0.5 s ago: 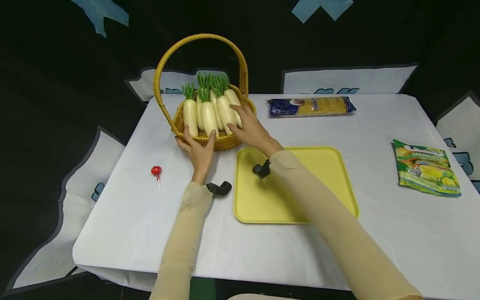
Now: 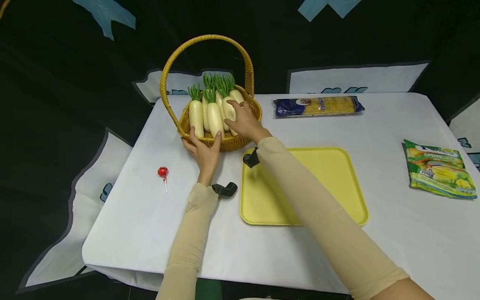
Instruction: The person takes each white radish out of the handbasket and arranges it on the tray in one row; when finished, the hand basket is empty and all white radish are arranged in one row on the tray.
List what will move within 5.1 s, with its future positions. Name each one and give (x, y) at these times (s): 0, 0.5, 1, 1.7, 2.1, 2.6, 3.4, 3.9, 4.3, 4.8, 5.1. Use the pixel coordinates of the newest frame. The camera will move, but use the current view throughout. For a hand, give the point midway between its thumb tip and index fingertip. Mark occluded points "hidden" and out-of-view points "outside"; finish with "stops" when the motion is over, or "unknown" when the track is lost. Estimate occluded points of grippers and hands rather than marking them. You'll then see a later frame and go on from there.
white radish with green top: (230, 112) (231, 110) (231, 110) (231, 110) (232, 107) (231, 107) (234, 102) (227, 99) (240, 136) (254, 187) (251, 190)
right hand: (220, 111) (219, 118) (220, 119) (219, 118) (221, 115) (221, 107) (228, 104) (222, 95) (236, 134) (247, 185) (243, 189)

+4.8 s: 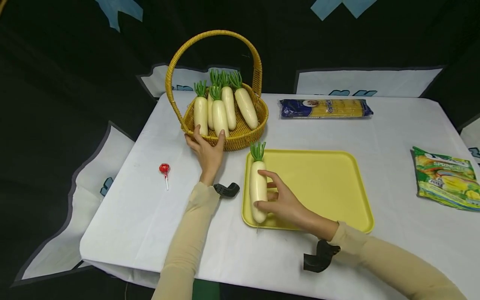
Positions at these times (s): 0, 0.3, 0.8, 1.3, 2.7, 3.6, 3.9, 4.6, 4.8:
right hand: (251, 186) (247, 190) (247, 192) (247, 185) (233, 98) (235, 110) (234, 113) stops

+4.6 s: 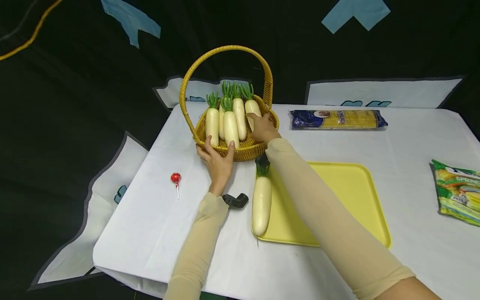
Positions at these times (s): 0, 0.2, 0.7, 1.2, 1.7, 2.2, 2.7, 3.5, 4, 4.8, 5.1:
white radish with green top: (253, 112) (251, 113) (250, 113) (252, 110) (272, 128) (287, 191) (280, 201) (278, 206) stops
right hand: (244, 123) (243, 123) (243, 114) (251, 110) (276, 130) (289, 193) (273, 205) (276, 189) (274, 166) (235, 124) (222, 117)

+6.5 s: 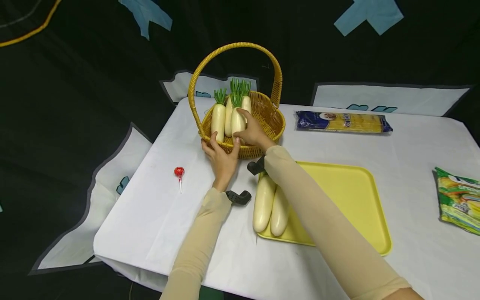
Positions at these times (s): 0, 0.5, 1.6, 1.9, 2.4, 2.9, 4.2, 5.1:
white radish with green top: (238, 122) (240, 121) (264, 126) (287, 155) (304, 203) (303, 206) (302, 211) (302, 211)
right hand: (230, 121) (235, 114) (266, 115) (288, 142) (302, 189) (298, 194) (297, 193) (285, 161)

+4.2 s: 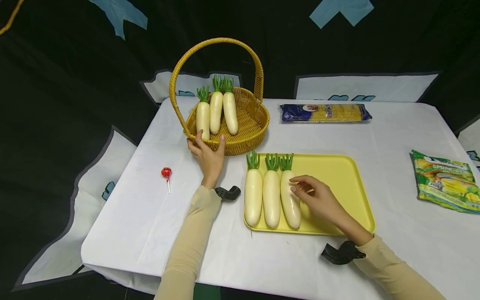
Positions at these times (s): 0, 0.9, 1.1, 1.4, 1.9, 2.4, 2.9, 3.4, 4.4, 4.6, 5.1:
right hand: (285, 184) (270, 154) (263, 139) (249, 124) (239, 109) (236, 97) (231, 107) (227, 119) stops

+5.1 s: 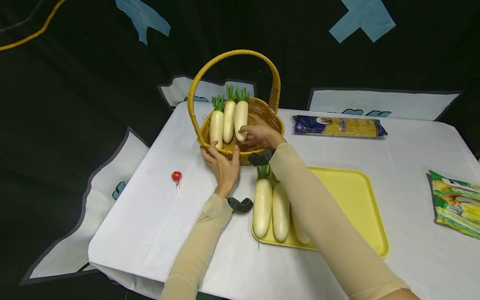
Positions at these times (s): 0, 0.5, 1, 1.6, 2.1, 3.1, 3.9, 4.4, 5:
white radish with green top: (241, 119) (245, 120) (263, 122) (326, 170) (327, 205) (320, 210) stops
right hand: (239, 123) (244, 122) (265, 125) (327, 172) (327, 208) (322, 208) (316, 187) (299, 160) (245, 118)

